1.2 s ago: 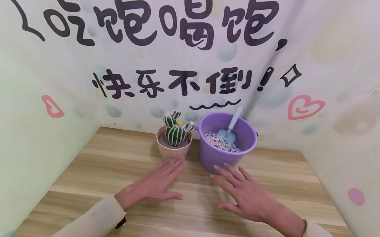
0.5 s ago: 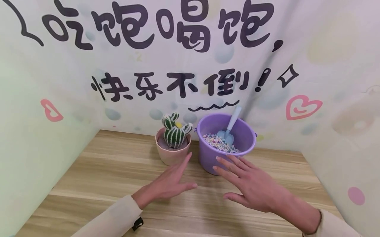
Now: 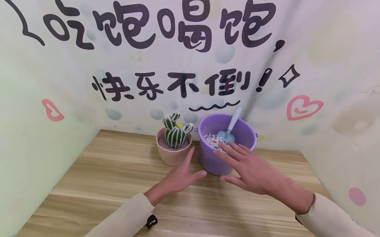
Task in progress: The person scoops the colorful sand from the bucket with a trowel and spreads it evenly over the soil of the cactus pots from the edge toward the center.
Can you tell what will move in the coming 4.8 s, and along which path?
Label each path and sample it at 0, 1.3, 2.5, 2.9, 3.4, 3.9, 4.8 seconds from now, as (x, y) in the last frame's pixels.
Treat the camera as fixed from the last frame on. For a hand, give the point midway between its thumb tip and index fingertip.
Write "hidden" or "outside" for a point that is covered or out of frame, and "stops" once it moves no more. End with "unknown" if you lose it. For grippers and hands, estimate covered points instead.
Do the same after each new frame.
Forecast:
left hand: (198, 158) (203, 148) (210, 145) stops
right hand: (217, 164) (229, 119) (237, 111) (235, 110) (234, 115) (239, 115) (233, 119)

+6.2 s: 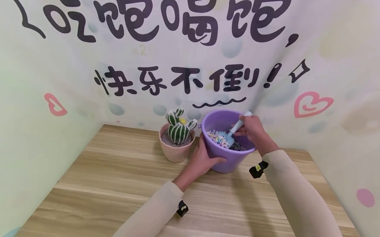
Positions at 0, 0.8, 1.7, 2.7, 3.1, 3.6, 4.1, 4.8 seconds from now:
light blue trowel: (233, 131) (235, 128) (239, 124) (243, 125) (243, 127) (243, 131) (241, 138) (237, 147)
cactus in a pink pot: (178, 140) (178, 140) (178, 140) (177, 139) (178, 142) (177, 146) (177, 149) (179, 154)
left hand: (212, 143) (194, 144) (165, 136) (171, 139) (171, 141) (170, 145) (170, 148) (172, 154)
right hand: (240, 117) (246, 114) (252, 111) (257, 114) (258, 115) (259, 119) (258, 125) (255, 133)

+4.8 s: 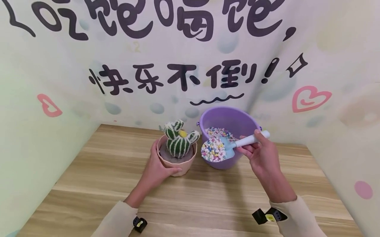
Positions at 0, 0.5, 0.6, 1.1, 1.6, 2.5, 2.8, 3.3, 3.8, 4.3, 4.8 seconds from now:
light blue trowel: (235, 144) (234, 149) (233, 150) (230, 156) (229, 158) (223, 157) (222, 156) (221, 154) stops
right hand: (253, 130) (254, 136) (255, 137) (252, 143) (251, 147) (244, 147) (243, 146) (242, 144) (242, 143) (242, 142) (240, 141)

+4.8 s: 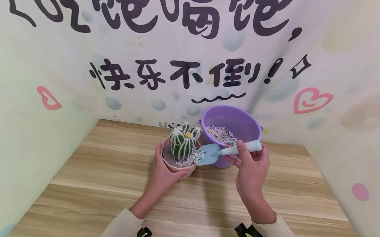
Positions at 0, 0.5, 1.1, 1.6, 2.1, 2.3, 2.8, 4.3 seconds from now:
light blue trowel: (222, 152) (218, 153) (216, 151) (225, 140) (230, 129) (233, 123) (238, 115) (231, 116)
right hand: (242, 140) (236, 141) (232, 137) (243, 124) (249, 110) (251, 105) (255, 96) (241, 102)

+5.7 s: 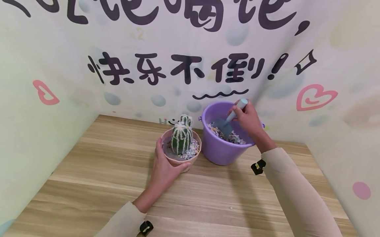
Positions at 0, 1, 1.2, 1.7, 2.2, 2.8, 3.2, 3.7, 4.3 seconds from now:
light blue trowel: (229, 120) (232, 125) (232, 126) (232, 126) (231, 126) (231, 125) (232, 122) (234, 118) (238, 115)
right hand: (233, 106) (238, 107) (239, 107) (240, 108) (240, 108) (241, 108) (243, 106) (248, 104) (253, 104)

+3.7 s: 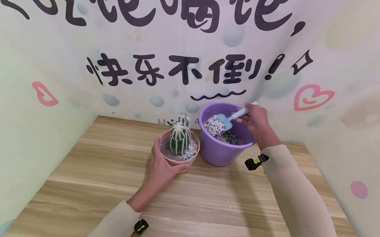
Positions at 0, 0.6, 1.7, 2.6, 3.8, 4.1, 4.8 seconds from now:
light blue trowel: (232, 118) (236, 115) (248, 116) (248, 121) (237, 135) (235, 140) (229, 147)
right hand: (246, 104) (251, 104) (266, 108) (269, 112) (260, 124) (258, 129) (254, 137)

